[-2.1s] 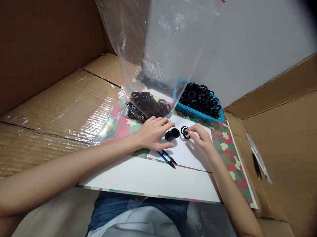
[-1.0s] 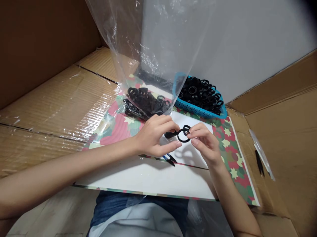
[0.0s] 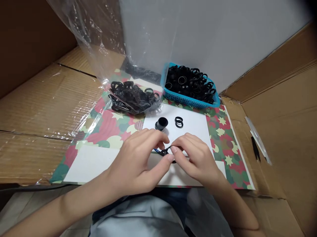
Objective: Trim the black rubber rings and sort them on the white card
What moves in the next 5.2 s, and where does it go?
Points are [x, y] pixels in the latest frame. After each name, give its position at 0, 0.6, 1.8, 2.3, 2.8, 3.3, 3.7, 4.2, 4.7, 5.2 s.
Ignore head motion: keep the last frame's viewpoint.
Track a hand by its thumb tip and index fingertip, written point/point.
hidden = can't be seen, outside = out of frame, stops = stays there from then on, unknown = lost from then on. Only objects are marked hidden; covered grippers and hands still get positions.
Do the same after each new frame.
black rubber ring: [171, 155] [180, 170] [181, 173] [187, 147] [163, 123] [163, 102] stops
black rubber ring: [179, 124] [179, 124] [179, 124] [179, 124] [179, 124] [179, 124] [179, 124] [179, 130] [166, 156] [159, 135]
left hand: [169, 156]/[168, 148] [173, 162]/[171, 163] [170, 158]/[172, 167] [166, 157]/[165, 164] [161, 170]/[157, 180] [164, 172]/[160, 182] [172, 190]/[175, 187] [161, 174]/[165, 163] [166, 164]/[161, 151] [162, 146]/[157, 133]
right hand: [175, 148]/[175, 156] [182, 167]/[181, 172] [179, 166]/[183, 172] [186, 142]/[188, 150] [166, 118]/[166, 124] [173, 114]/[170, 115] [180, 119]/[180, 121] [181, 127]/[182, 132] [168, 146]/[167, 151] [183, 119]/[181, 121]

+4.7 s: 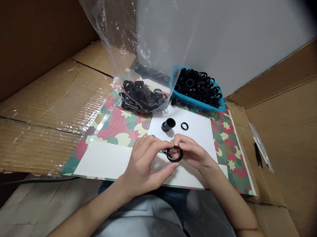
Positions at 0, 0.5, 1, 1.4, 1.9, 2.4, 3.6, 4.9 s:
black rubber ring: [173, 103] [173, 103] [173, 103] [172, 109] [169, 118] hidden hidden hidden
black rubber ring: [174, 154] [169, 133] [168, 121] hidden hidden hidden hidden hidden
black rubber ring: [184, 126] [184, 126] [184, 126] [184, 126] [185, 123] [185, 122] [182, 106] hidden
stack of black rubber rings: [168, 124] [168, 124] [168, 124] [168, 124] [168, 124] [168, 124] [168, 124] [159, 121]
left hand: [175, 162]/[172, 149] [172, 144]/[167, 132] [170, 127]/[166, 119] [169, 130]/[164, 118] [168, 130]/[165, 121] [169, 129]/[165, 119] [179, 118]/[172, 111] [161, 126]/[160, 123]
right hand: [178, 145]/[176, 149] [192, 120]/[189, 122] [176, 105]/[175, 108] [173, 105]/[172, 107] [176, 124]/[173, 124] [184, 126]/[183, 121] [192, 119]/[187, 122] [152, 125]/[156, 119]

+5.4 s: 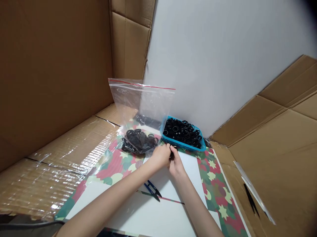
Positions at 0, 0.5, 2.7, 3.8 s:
stack of black rubber rings: [172, 153] [184, 128] hidden hidden
left hand: [172, 155]/[170, 151] [176, 146]/[177, 126] [170, 123]/[170, 117] [170, 129]/[168, 127]
right hand: [171, 146]/[169, 146] [182, 122]/[185, 122] [171, 131]/[174, 126] [176, 162]/[175, 159]

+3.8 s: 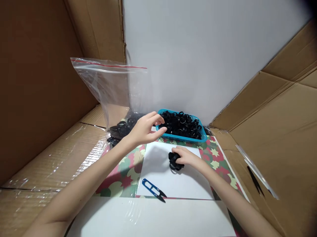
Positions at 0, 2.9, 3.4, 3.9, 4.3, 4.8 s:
black rubber ring: hidden [169, 171] [169, 171] [169, 171] [173, 173] [186, 179]

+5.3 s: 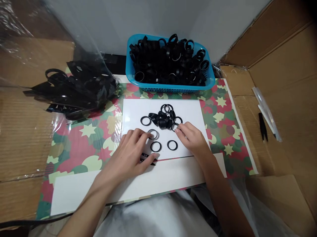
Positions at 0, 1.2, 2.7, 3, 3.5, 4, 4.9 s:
black rubber ring: [146, 120] [138, 129] hidden hidden [136, 129] stops
black rubber ring: [153, 134] [139, 140] stops
black rubber ring: [175, 126] [180, 139] stops
black rubber ring: [178, 120] [185, 127] stops
black rubber ring: hidden [177, 117] [185, 116] stops
black rubber ring: hidden hidden hidden [150, 117] [135, 116] stops
black rubber ring: hidden hidden hidden hidden [151, 116] [151, 116] [144, 111]
left hand: [155, 154]/[153, 138] [137, 132]/[135, 134] [153, 128]/[154, 119] [153, 121]/[151, 121] [135, 118]/[139, 117] [131, 116]/[133, 113] [141, 112]/[140, 117]
right hand: [178, 130]/[178, 135] [192, 124]/[189, 131] [189, 115]/[191, 121] [190, 114]/[191, 121] [189, 114]/[190, 120] [190, 114]/[189, 118] [174, 121]/[175, 125]

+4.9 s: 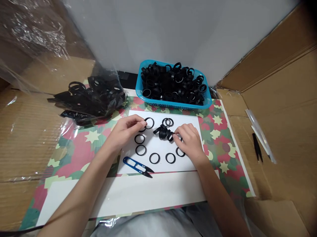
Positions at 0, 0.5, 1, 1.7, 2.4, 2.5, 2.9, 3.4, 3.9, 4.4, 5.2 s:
black rubber ring: [149, 122] [147, 116] [144, 119] [144, 119] [144, 119] [144, 119] [144, 119] [144, 119] hidden hidden hidden
black rubber ring: [171, 137] [182, 120] [179, 121] stops
black rubber ring: [157, 131] [157, 131] [157, 131] [144, 115] [146, 111] [147, 112] [153, 115] stops
black rubber ring: hidden hidden [160, 149] [178, 133] [173, 114] [173, 114] [173, 114] [172, 114] stops
left hand: [147, 123]/[145, 128] [145, 115]/[143, 120] [148, 121]/[146, 123] [143, 114]/[142, 117] [149, 112]/[149, 115] [144, 111]/[145, 112] [144, 115]/[148, 111] [146, 111]/[152, 111] [148, 111]/[154, 110] [150, 114]/[153, 111] [153, 126]/[155, 126]
right hand: [176, 134]/[176, 138] [186, 121]/[190, 125] [180, 126]/[183, 130] [183, 130]/[185, 137] [177, 111]/[176, 115] [177, 111]/[176, 113] [179, 113]/[177, 114] [177, 111]/[174, 112] [175, 111]/[173, 113] [179, 112]/[176, 113] [166, 127]/[167, 128]

